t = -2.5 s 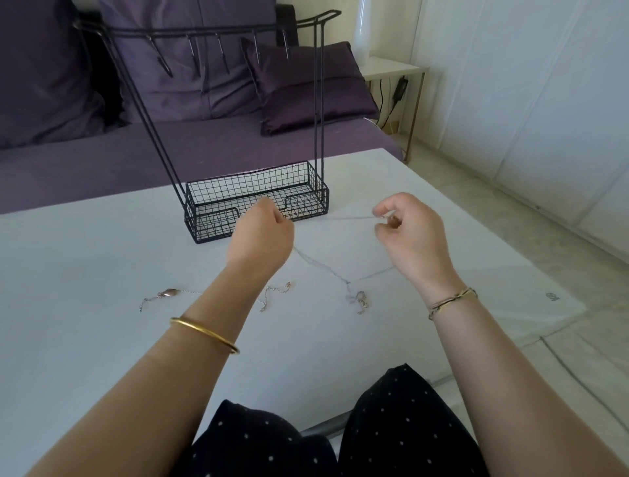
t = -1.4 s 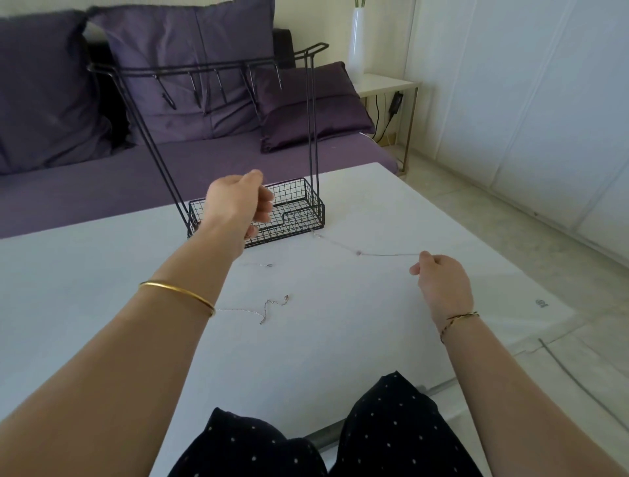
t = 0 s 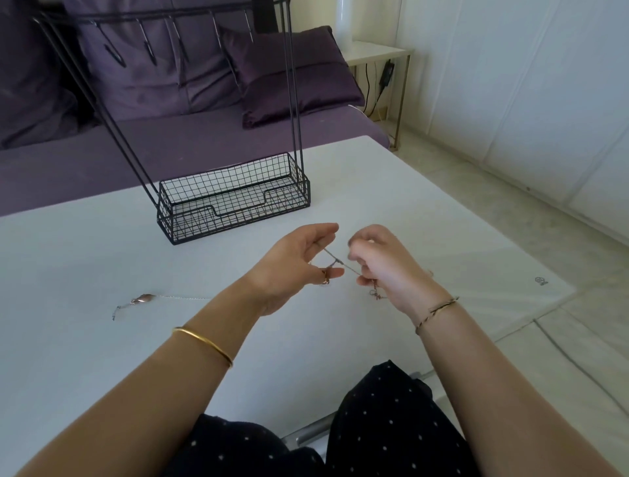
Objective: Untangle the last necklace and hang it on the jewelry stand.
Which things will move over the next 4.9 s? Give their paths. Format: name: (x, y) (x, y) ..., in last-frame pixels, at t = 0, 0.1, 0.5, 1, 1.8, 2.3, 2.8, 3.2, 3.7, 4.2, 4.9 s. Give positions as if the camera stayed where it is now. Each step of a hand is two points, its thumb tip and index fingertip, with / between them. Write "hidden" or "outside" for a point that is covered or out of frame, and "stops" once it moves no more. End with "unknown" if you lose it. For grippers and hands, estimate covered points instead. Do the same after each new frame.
thin chain necklace with openwork pendant: (329, 270) (329, 272) (353, 281) (298, 236) (338, 246) (342, 262) (342, 252) (335, 242) (340, 231) (316, 230) (317, 215)
left hand: (323, 283)/(336, 231) (326, 280)/(337, 226) (319, 285)/(335, 255) (238, 210)/(250, 210) (192, 186)/(212, 190) (304, 253)/(325, 231) (329, 246)/(339, 247) (332, 228)/(337, 231) (319, 216)/(330, 217) (295, 199)/(333, 219) (280, 202)/(315, 213)
right hand: (351, 251)/(349, 248) (341, 254)/(336, 259) (342, 255)/(338, 260) (342, 254)/(341, 256) (353, 245)/(353, 248) (350, 240)/(340, 246) (355, 231)/(350, 236) (357, 232)/(349, 238) (342, 234)/(337, 240) (352, 212)/(349, 222) (374, 214)/(370, 223)

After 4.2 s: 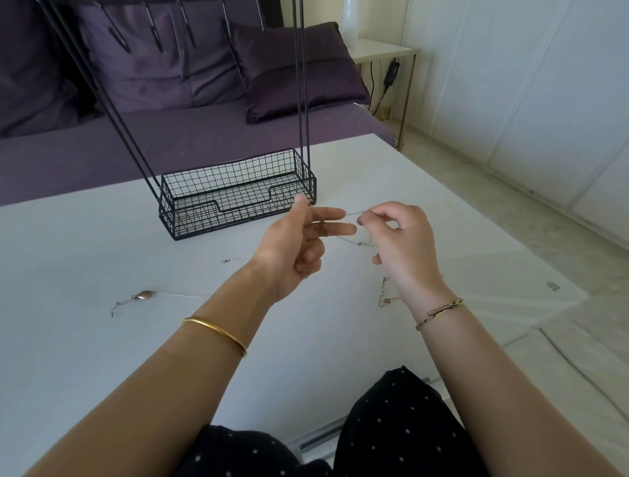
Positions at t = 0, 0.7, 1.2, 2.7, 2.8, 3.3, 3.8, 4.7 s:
thin chain necklace with openwork pendant: (323, 228) (325, 213) (336, 217) (351, 218) (367, 221) (340, 211) (348, 193) (348, 227)
rose gold chain necklace with small charms: (383, 296) (383, 294) (383, 300) (408, 274) (404, 273) (389, 280) stops
left hand: (302, 195)/(341, 217) (286, 198)/(323, 210) (298, 188)/(336, 209) (317, 212)/(339, 202) (319, 224)/(343, 210) (329, 206)/(337, 216) (327, 186)/(343, 186) (344, 218)/(354, 218)
right hand: (361, 210)/(358, 220) (384, 212)/(380, 222) (368, 236)/(385, 256) (374, 201)/(369, 207) (376, 198)/(373, 206) (362, 210)/(359, 214) (359, 209)/(354, 214) (370, 204)/(372, 216)

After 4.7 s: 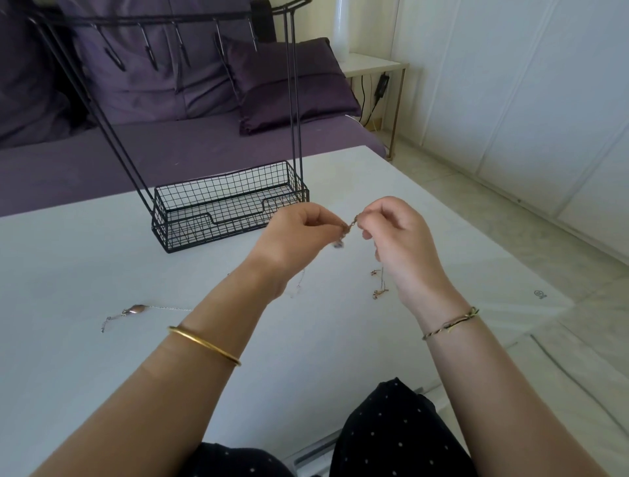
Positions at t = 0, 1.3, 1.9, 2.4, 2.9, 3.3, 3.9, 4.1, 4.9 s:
thin chain necklace with openwork pendant: (340, 239) (338, 220) (351, 216) (347, 226) (340, 240) (334, 232) (347, 237) (346, 236) (350, 242)
left hand: (336, 231)/(346, 231) (324, 237)/(338, 208) (334, 230)/(353, 203) (358, 239)/(365, 231) (330, 222)/(336, 219) (324, 214)/(334, 212) (353, 230)/(346, 209) (335, 229)/(343, 207) (348, 245)/(347, 242)
right hand: (361, 217)/(364, 228) (354, 233)/(351, 235) (344, 227)/(347, 232) (356, 229)/(359, 239) (351, 235)/(348, 240) (349, 235)/(348, 236) (352, 222)/(348, 227) (353, 224)/(351, 231) (366, 223)/(362, 230)

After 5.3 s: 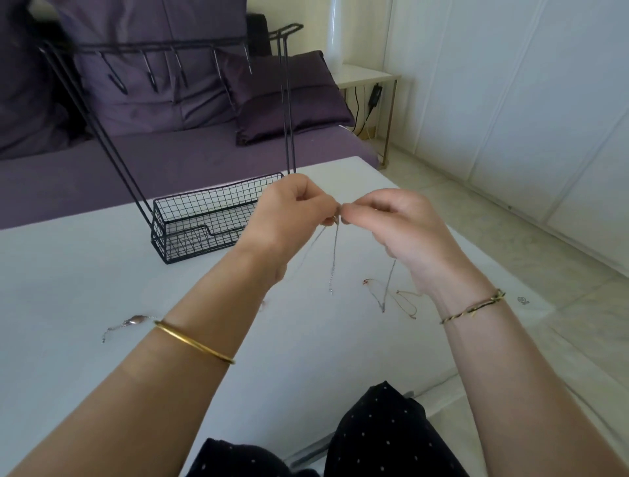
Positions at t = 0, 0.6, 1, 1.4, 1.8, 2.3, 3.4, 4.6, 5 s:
thin chain necklace with openwork pendant: (336, 218) (362, 149) (379, 135) (374, 139) (363, 149) (373, 191) (350, 192) (356, 172) (342, 172)
rose gold chain necklace with small charms: (383, 303) (413, 290) (430, 292) (423, 299) (416, 303) (418, 301) (411, 309) stops
left hand: (330, 208)/(330, 209) (353, 138)/(342, 127) (381, 126)/(375, 90) (358, 127)/(375, 90) (340, 130)/(370, 107) (364, 169)/(380, 167) (346, 172)/(344, 172) (334, 156)/(338, 139) (342, 155)/(339, 143)
right hand: (341, 208)/(345, 222) (373, 144)/(379, 150) (378, 112)/(371, 130) (380, 136)/(381, 137) (367, 142)/(365, 145) (377, 165)/(375, 169) (370, 182)/(368, 185) (362, 172)/(365, 178) (371, 153)/(357, 159)

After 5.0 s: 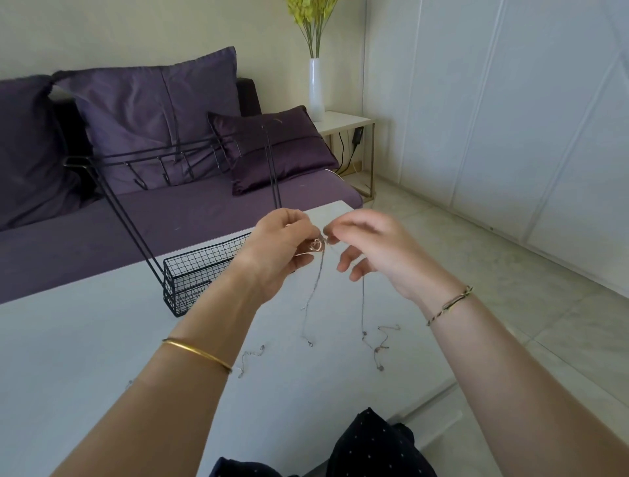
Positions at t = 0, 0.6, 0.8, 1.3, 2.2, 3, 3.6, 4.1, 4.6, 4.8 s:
thin chain necklace with openwork pendant: (316, 245) (328, 240) (327, 239) (331, 227) (312, 249) (309, 254) (331, 269) (327, 295) (330, 263) (316, 275)
rose gold chain necklace with small charms: (376, 350) (372, 355) (368, 358) (350, 351) (318, 330) (342, 316) (356, 304) (320, 336) (335, 342) (326, 355)
left hand: (315, 231)/(311, 225) (323, 238)/(315, 217) (318, 241)/(319, 223) (307, 218)/(317, 218) (307, 185)/(286, 197) (301, 194)/(295, 211) (292, 196)/(297, 228) (326, 242)/(338, 289) (309, 241)/(345, 251) (293, 242)/(329, 248)
right hand: (335, 230)/(326, 235) (334, 237)/(333, 235) (337, 232)/(337, 232) (340, 221)/(348, 220) (318, 222)/(308, 216) (357, 199)/(359, 200) (387, 209)/(368, 233) (373, 202)/(361, 228) (344, 288)/(336, 286) (331, 287)/(323, 282)

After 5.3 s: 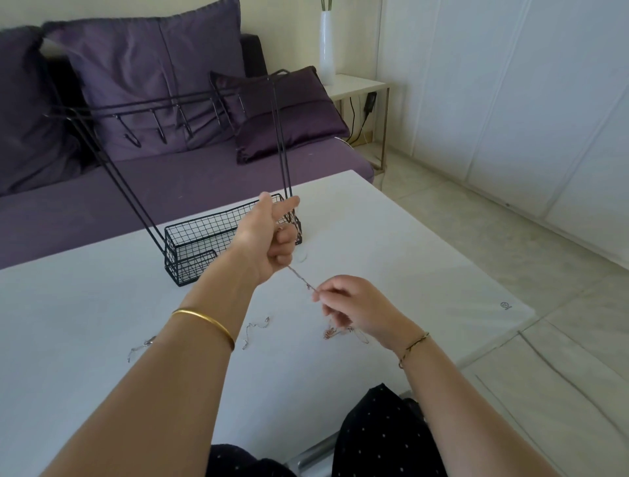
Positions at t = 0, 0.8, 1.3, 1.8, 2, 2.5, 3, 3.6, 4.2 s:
thin chain necklace with openwork pendant: (293, 246) (331, 269) (340, 290) (273, 296) (278, 293) (289, 286) stops
rose gold chain necklace with small charms: (334, 331) (409, 334) (410, 333) (410, 331) (409, 330) (409, 331) (408, 325) (357, 320) (303, 326)
left hand: (269, 195)/(303, 200) (253, 212)/(269, 213) (258, 215)/(271, 215) (290, 251)/(293, 263) (295, 287)/(291, 285) (330, 331)/(318, 332) (322, 321)/(316, 326) (319, 244)/(320, 250) (286, 258)/(290, 252)
right hand: (321, 297)/(315, 304) (399, 254)/(391, 268) (416, 261)/(403, 274) (404, 251)/(398, 267) (381, 263)/(378, 283) (400, 295)/(404, 320) (399, 287)/(391, 290) (362, 237)/(359, 239) (307, 248)/(306, 245)

